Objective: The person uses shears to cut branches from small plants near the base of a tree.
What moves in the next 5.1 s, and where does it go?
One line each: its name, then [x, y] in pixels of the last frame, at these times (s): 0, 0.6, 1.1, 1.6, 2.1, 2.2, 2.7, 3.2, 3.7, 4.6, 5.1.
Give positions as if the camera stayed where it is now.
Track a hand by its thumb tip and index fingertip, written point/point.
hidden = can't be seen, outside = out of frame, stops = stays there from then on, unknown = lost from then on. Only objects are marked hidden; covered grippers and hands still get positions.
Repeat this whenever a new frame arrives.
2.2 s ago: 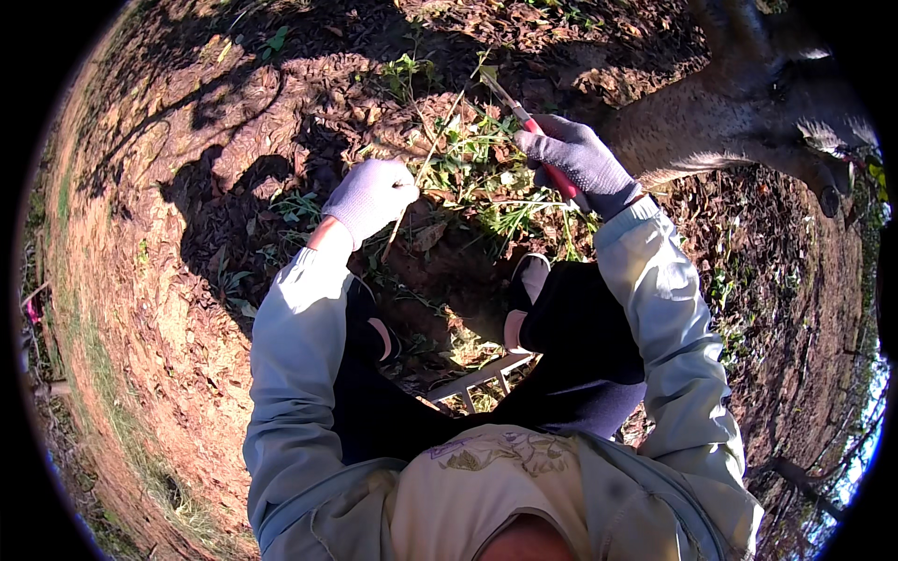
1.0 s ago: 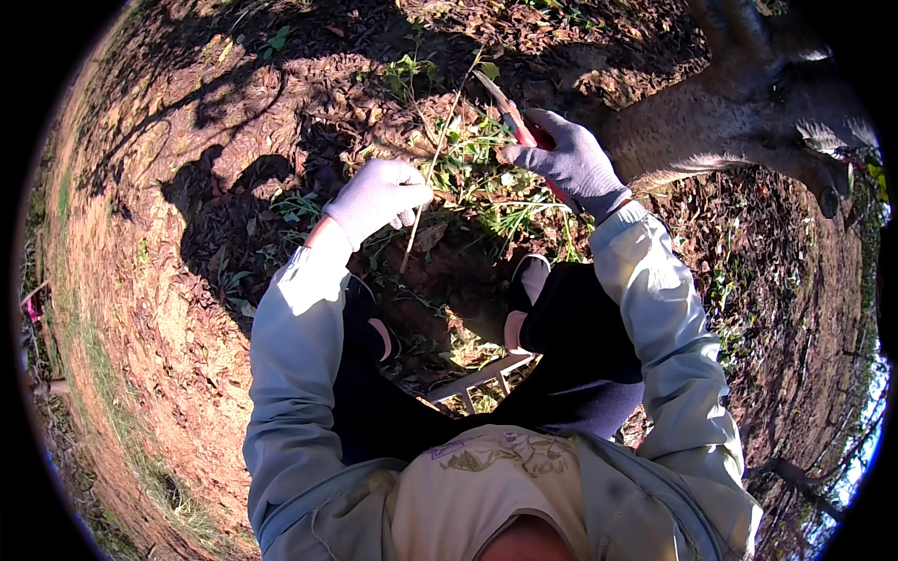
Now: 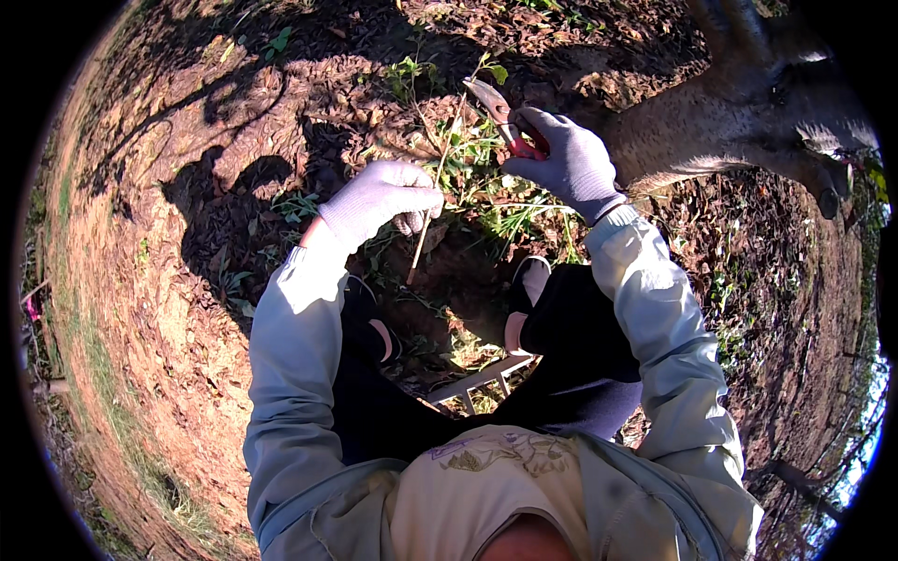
red-handled pruning shears: [514, 135] [543, 124] [554, 119] [555, 119] [555, 117] [553, 118] [547, 128] [534, 130] [533, 129] [527, 137] [544, 126]
thin twig with a few leaves: [441, 167] [433, 161] [435, 166] [426, 168] [418, 165] [418, 166] [423, 165] [419, 163] [428, 169] [431, 167] [426, 160]
left hand: [437, 197]/[433, 207] [407, 194]/[402, 195] [405, 192]/[397, 194] [394, 192]/[387, 194] [389, 189]/[381, 192] [389, 188]/[380, 191] [395, 188]/[385, 192] [394, 188]/[385, 190] [407, 199]/[399, 198] stops
right hand: [506, 164]/[525, 113] [528, 124]/[530, 124] [539, 115]/[540, 128] [540, 118]/[542, 124] [540, 115]/[542, 126] [539, 117]/[541, 129] [531, 121]/[532, 131] [522, 130]/[524, 137] [519, 127]/[520, 130] [508, 149]/[525, 130] [533, 120]/[527, 134]

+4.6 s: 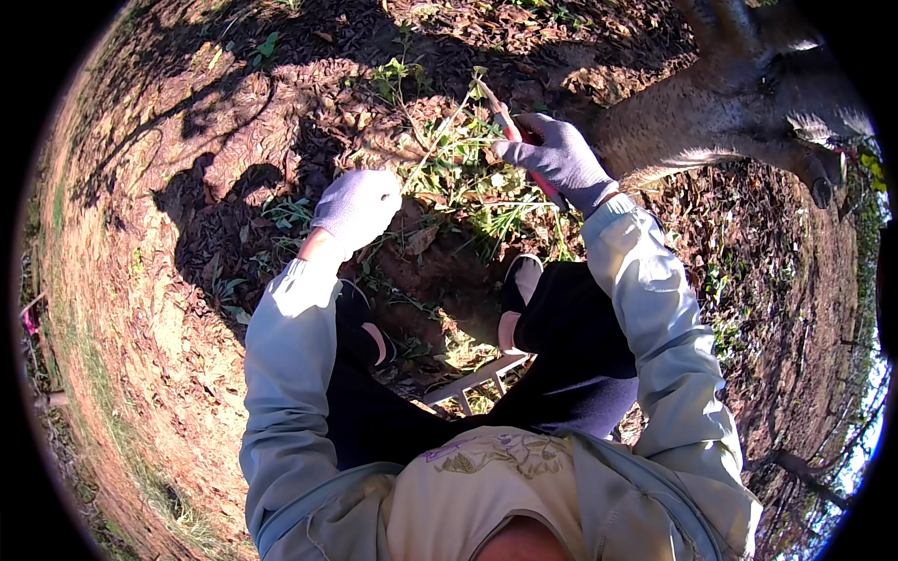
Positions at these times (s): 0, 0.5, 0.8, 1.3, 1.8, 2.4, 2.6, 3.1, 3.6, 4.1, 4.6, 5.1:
red-handled pruning shears: [514, 135] [530, 124] [524, 129] [530, 124] [538, 122] [521, 128] [519, 124] [523, 121] [513, 128] [511, 133] [503, 136] [498, 141]
left hand: [396, 200]/[388, 199] [394, 197]/[388, 200] [406, 202]/[399, 207] [411, 215]/[399, 223] [406, 210]/[399, 218] [411, 208]/[406, 215] [412, 208]/[407, 216] [411, 204]/[404, 214] [411, 206]/[399, 216] [408, 200]/[400, 206] [408, 202]/[400, 207] [404, 195]/[395, 198]
right hand: [494, 148]/[512, 128] [519, 117]/[513, 132] [517, 119]/[509, 142] [521, 118]/[515, 134] [527, 113]/[522, 132] [522, 111]/[510, 138] [523, 108]/[510, 134] [515, 115]/[506, 126] [497, 127]/[494, 132] [499, 135]/[494, 134] [488, 141]/[490, 146] [484, 144]/[483, 149]

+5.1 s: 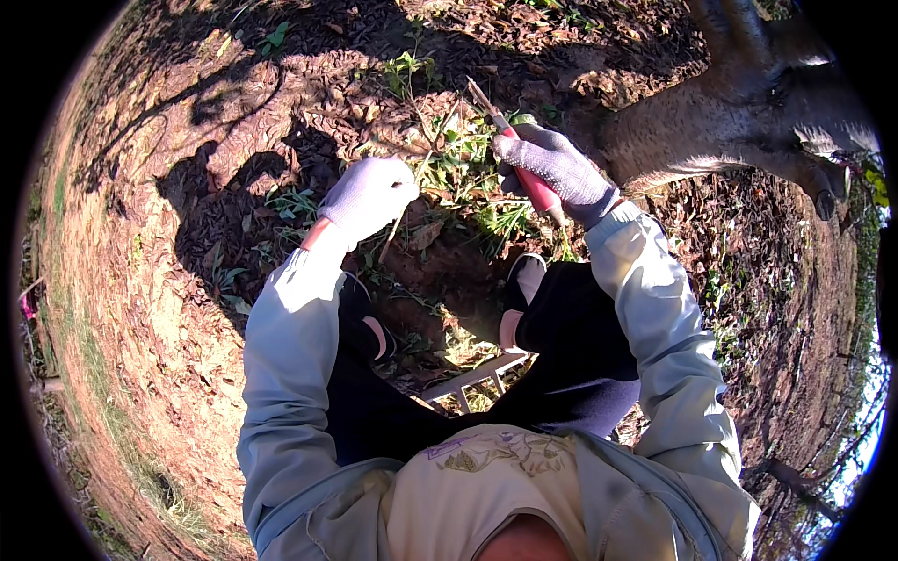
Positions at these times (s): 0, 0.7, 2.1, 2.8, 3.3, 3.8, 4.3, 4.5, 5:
red-handled pruning shears: [511, 139] [508, 143] [490, 162] [484, 170] [483, 173] [479, 179] [478, 181] stops
left hand: [413, 188]/[403, 192] [415, 187]/[407, 191] [421, 183]/[410, 187] [416, 178]/[414, 180] [414, 169]/[414, 175] [419, 171]/[417, 178] [415, 166]/[414, 173] stops
right hand: [498, 141]/[495, 146] [491, 147]/[492, 152] [466, 177]/[481, 172] [459, 191]/[481, 183] [460, 192]/[481, 185] [453, 200]/[481, 188] [455, 207]/[476, 192] stops

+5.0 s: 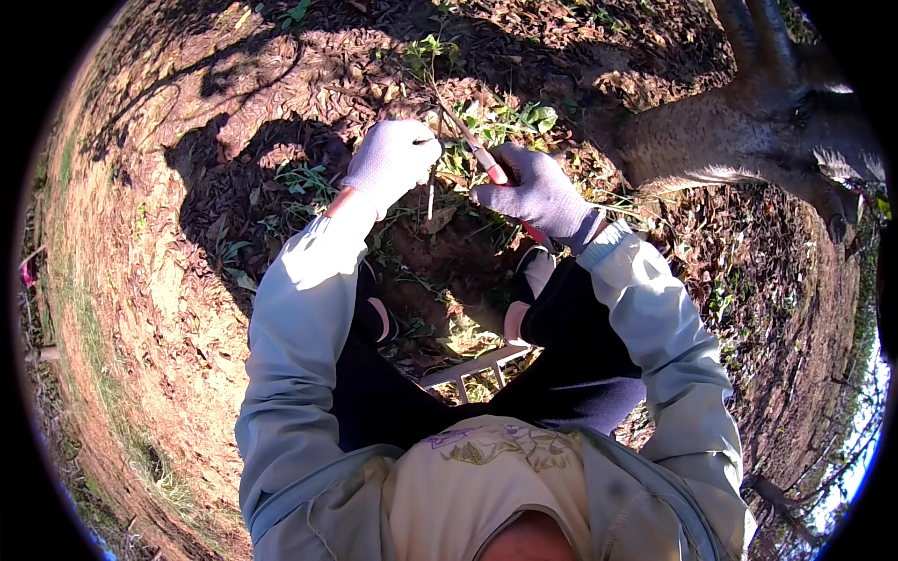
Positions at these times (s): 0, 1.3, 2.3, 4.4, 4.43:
red-handled pruning shears: [495, 171] [488, 199] [468, 216] [475, 205] [476, 205]
thin twig with a few leaves: [434, 165] [415, 138] [416, 134] [424, 129] [424, 129]
left hand: [436, 146]/[434, 154] [414, 115]/[410, 118] [416, 114]/[412, 114] [429, 122]/[418, 122] [427, 123]/[417, 122]
right hand: [472, 195]/[496, 179] [478, 228]/[491, 189] [473, 239]/[481, 205] [480, 224]/[488, 189] [481, 224]/[488, 189]

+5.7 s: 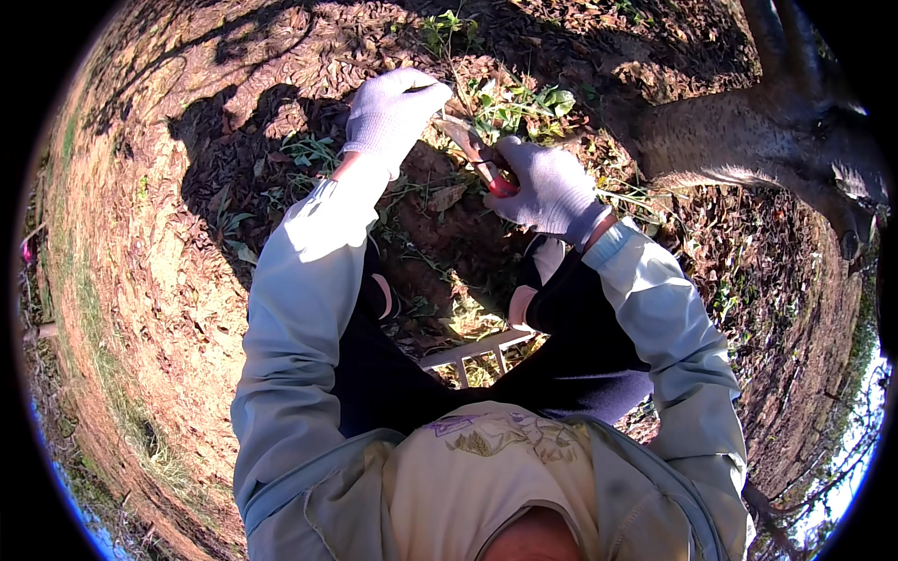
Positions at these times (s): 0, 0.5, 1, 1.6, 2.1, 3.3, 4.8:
red-handled pruning shears: [490, 174] [488, 171] [485, 176] [561, 130] [527, 167] [492, 114] [516, 126]
long bare yellow-green branch: [608, 195] [608, 195] [608, 195] [608, 195] [611, 187] [269, 56] [331, 45]
left hand: [445, 89]/[437, 86] [448, 98]/[441, 96] [442, 109]/[437, 104] [432, 99]/[420, 100] [416, 105]/[406, 111] [450, 111]/[432, 96] [365, 92]/[370, 78]
right hand: [491, 195]/[503, 161] [488, 199]/[504, 157] [492, 198]/[506, 169] [551, 149]/[569, 129] [520, 179]/[541, 172] [456, 98]/[469, 110] [496, 123]/[517, 134]

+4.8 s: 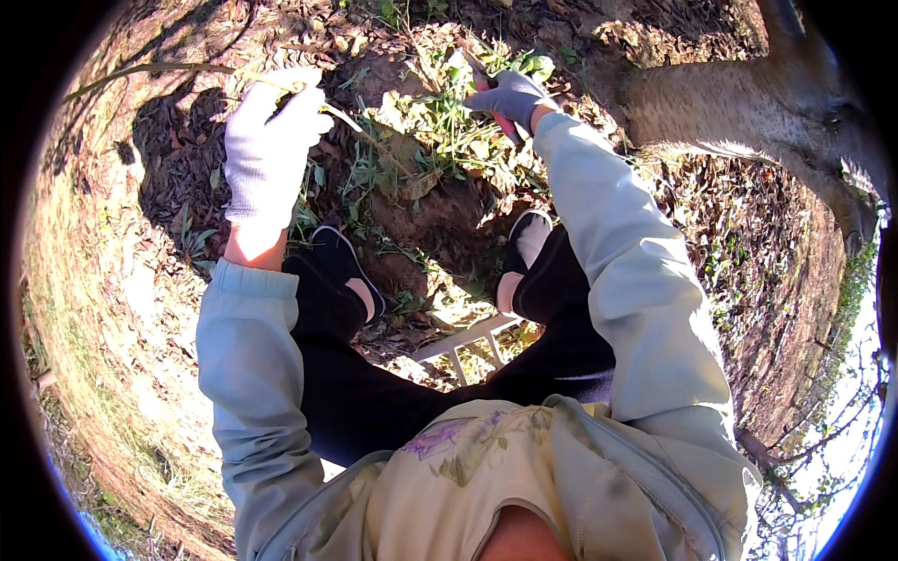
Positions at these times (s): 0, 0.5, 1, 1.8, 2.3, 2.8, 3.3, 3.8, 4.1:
red-handled pruning shears: [491, 101] [423, 85] [421, 92] [369, 114] [357, 189] [491, 98] [465, 146] [434, 115] [424, 103]
long bare yellow-green branch: [232, 72] [277, 61] [253, 55] [161, 82] [152, 130] [112, 177] [177, 144] [237, 121] [230, 90]
forked leafy branch: [408, 28] [408, 28] [408, 18] [310, 5] [212, 71] [186, 81] [235, 98] [289, 79] [303, 20]
left hand: [309, 95]/[313, 75] [270, 98]/[278, 91] [296, 100]/[297, 97] [289, 96]/[294, 99] [278, 98]/[287, 92] [246, 91]/[244, 81] [255, 108]/[252, 107] [320, 101]/[314, 108] [368, 100]/[359, 103]
right hand: [468, 100]/[494, 110] [419, 100]/[437, 91] [425, 104]/[436, 98] [371, 142]/[374, 118] [371, 214]/[359, 180] [469, 120]/[488, 98] [432, 139]/[449, 132] [417, 98]/[415, 98] [403, 95]/[376, 77]

